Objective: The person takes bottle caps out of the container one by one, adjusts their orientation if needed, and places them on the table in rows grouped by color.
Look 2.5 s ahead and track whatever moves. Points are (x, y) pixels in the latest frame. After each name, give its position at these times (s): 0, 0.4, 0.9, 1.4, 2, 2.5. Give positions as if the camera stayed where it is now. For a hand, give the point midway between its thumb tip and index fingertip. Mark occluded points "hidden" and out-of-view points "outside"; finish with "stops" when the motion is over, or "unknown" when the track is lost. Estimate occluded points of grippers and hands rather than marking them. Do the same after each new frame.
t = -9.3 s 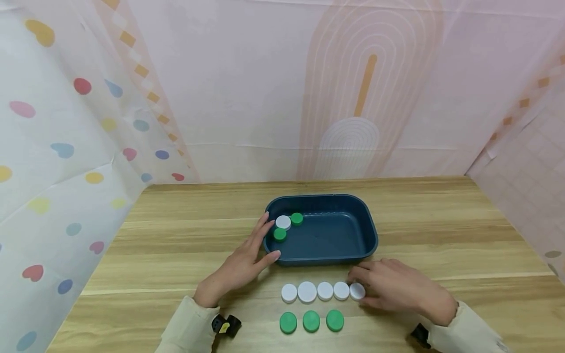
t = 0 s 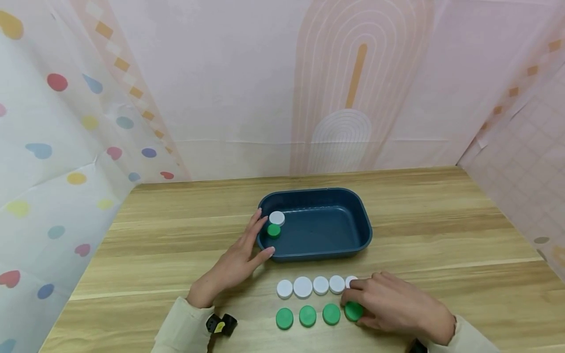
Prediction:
right hand: (336, 314) (335, 314) (335, 314) (335, 314) (333, 302) (325, 280)

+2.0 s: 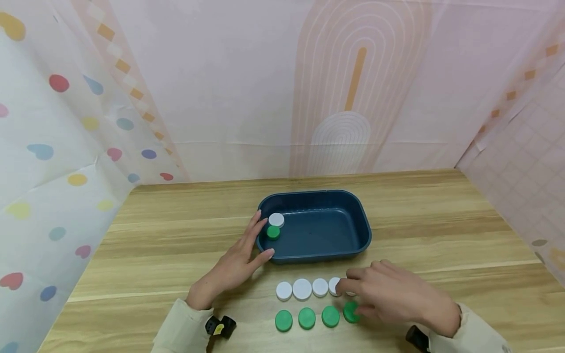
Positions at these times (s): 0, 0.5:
right hand: (332, 304) (324, 281)

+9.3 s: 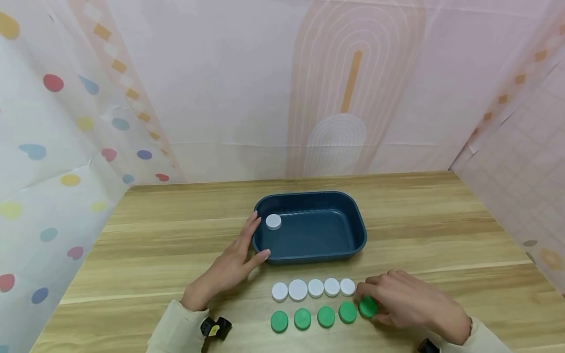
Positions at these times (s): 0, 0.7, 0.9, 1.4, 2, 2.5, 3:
right hand: (350, 309) (350, 311) (351, 311) (351, 311) (351, 313) (354, 299) (349, 281)

